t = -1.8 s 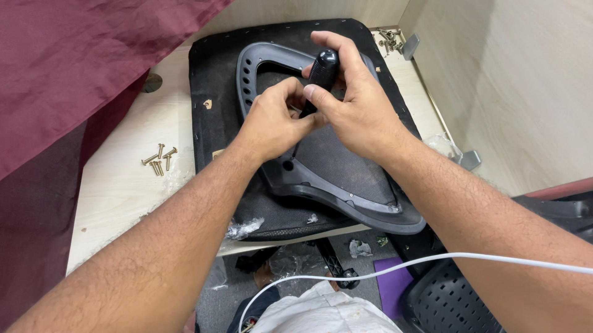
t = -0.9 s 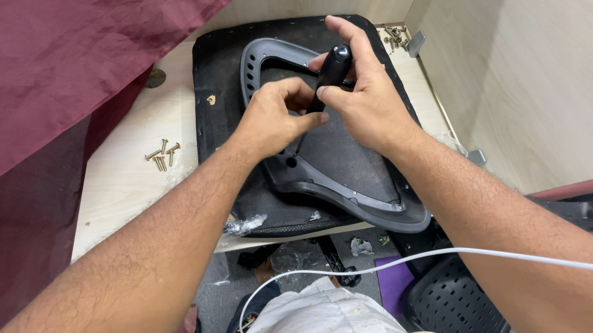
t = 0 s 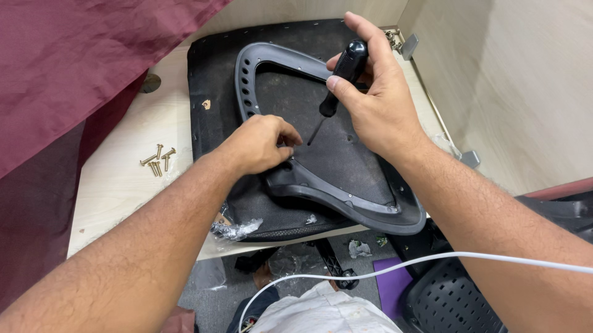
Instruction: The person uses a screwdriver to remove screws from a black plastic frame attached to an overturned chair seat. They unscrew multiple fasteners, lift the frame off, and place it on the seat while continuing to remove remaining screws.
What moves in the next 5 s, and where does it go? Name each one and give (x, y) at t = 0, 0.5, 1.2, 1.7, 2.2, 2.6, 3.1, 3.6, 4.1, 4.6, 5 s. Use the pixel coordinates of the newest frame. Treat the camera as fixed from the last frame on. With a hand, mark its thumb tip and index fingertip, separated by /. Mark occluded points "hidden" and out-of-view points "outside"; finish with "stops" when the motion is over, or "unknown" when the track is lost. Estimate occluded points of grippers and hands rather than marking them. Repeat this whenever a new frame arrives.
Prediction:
black-handled screwdriver: (335, 95) (371, 128) (360, 125) (365, 127) (376, 122) (377, 125) (374, 136) (374, 136) (374, 139) (366, 137) (368, 140)
black plastic armrest frame: (287, 176) (288, 178) (283, 174) (283, 174) (283, 174) (283, 174) (281, 164) (278, 155) stops
small silver screw: (292, 156) hidden hidden (156, 213) hidden hidden hidden hidden hidden hidden hidden
left hand: (289, 152)/(296, 140) (297, 156)/(296, 152) (146, 212)/(145, 209) (154, 218)/(154, 217) (175, 170)/(165, 154) (288, 150)/(290, 132) (313, 164)/(319, 152) stops
right hand: (334, 84)/(348, 20) (397, 100)/(419, 85) (379, 101)/(399, 84) (383, 103)/(405, 85) (393, 96)/(414, 77) (383, 103)/(405, 73) (369, 119)/(390, 88) (369, 122)/(393, 89) (360, 122)/(392, 97) (360, 126)/(374, 79) (366, 125)/(383, 92)

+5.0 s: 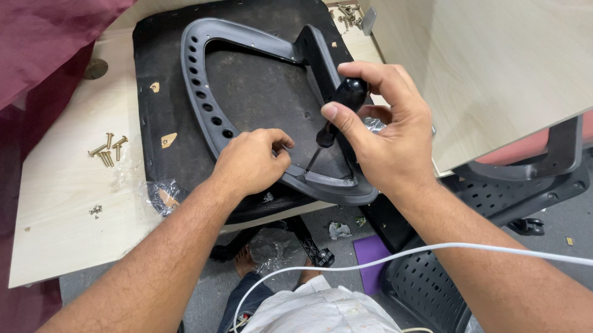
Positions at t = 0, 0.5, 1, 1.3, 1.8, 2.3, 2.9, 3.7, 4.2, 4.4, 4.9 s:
left hand: (280, 159)/(287, 147) (285, 147)/(289, 140) (287, 146)/(288, 142) (288, 145)/(288, 141) (288, 146)/(288, 142) (289, 146)/(288, 142) (331, 143)/(329, 122) (334, 155)/(323, 136) (351, 146)/(336, 120) (338, 158)/(312, 135) (338, 149)/(352, 125)
right hand: (329, 112)/(344, 77) (342, 121)/(344, 82) (338, 106)/(345, 78) (345, 104)/(350, 74) (354, 106)/(344, 70) (343, 100)/(344, 67) (333, 99)/(324, 68) (339, 101)/(328, 52) (332, 84)/(319, 60) (331, 88)/(320, 77) (326, 99)/(324, 70)

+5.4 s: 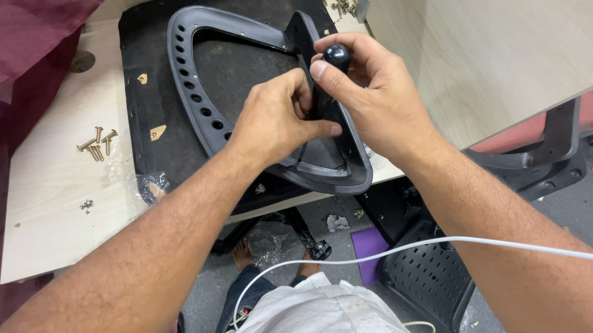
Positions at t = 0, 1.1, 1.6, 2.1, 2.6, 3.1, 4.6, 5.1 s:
left hand: (321, 133)/(294, 112) (329, 129)/(331, 83) (326, 132)/(322, 93) (328, 140)/(311, 116) (337, 127)/(338, 83) (327, 146)/(308, 108) (319, 115)/(317, 95) (329, 132)/(318, 114)
right hand: (318, 68)/(315, 53) (313, 77)/(301, 52) (316, 70)/(301, 54) (311, 81)/(300, 49) (308, 83)/(296, 49) (313, 77)/(304, 45) (335, 45)/(322, 40) (319, 74)/(333, 42)

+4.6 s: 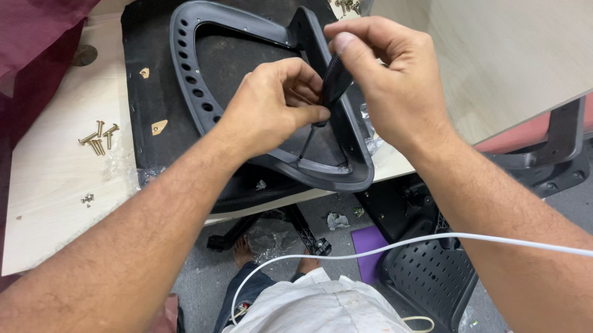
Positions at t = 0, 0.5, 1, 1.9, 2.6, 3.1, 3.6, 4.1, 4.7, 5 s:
black-handled screwdriver: (328, 98) (316, 101) (320, 106) (323, 100) (326, 100) (315, 104) (324, 104) (320, 104) (327, 106) (327, 114)
black plastic armrest frame: (215, 128) (215, 128) (215, 128) (215, 128) (215, 128) (215, 128) (215, 128) (215, 128) (211, 113) (211, 112)
left hand: (324, 115)/(322, 94) (334, 132)/(322, 113) (332, 131)/(330, 113) (338, 119)/(332, 87) (333, 129)/(326, 99) (332, 135)/(317, 117) (322, 136)/(314, 112) (324, 129)/(328, 116) (285, 162)/(288, 155) (285, 165)/(286, 158)
right hand: (342, 44)/(329, 38) (325, 74)/(341, 41) (316, 79)/(315, 45) (335, 63)/(317, 37) (332, 62)/(328, 27) (318, 62)/(320, 24) (326, 68)/(329, 21) (320, 78)/(321, 41) (331, 81)/(338, 42) (331, 95)/(341, 52)

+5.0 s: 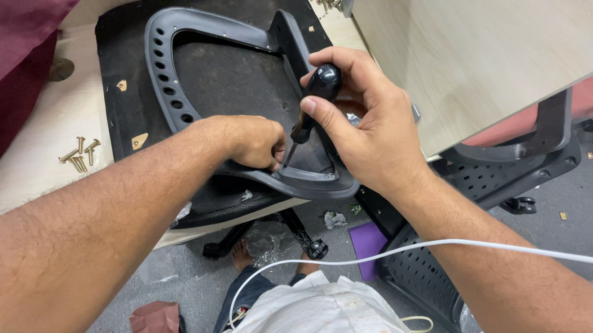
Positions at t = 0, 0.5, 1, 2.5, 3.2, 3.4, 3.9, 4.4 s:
black-handled screwdriver: (305, 122) (306, 125) (312, 117) (320, 119) (319, 122) (320, 125) (325, 131) (319, 124)
left hand: (272, 172)/(273, 165) (268, 211)/(270, 162) (262, 201)/(268, 176) (255, 194)/(276, 171) (256, 196)/(274, 171) (253, 196)/(274, 173) stops
right hand: (307, 103)/(314, 60) (307, 107)/(314, 65) (316, 94)/(325, 53) (327, 86)/(342, 61) (323, 97)/(351, 71) (328, 95)/(354, 68) (343, 100)/(350, 71) (338, 105)/(338, 70)

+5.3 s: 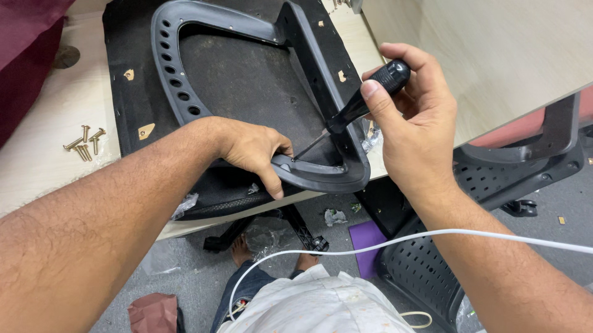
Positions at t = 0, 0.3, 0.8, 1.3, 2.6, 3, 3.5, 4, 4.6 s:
black-handled screwdriver: (349, 113) (390, 105) (304, 149) (297, 153) stops
right hand: (365, 84)/(382, 48) (404, 53)/(426, 22) (300, 166)/(304, 157) (296, 166)/(294, 154) (296, 167)/(298, 157) (295, 167)/(297, 158) (295, 167)/(298, 159) (296, 168)/(298, 159) (298, 166)/(302, 162)

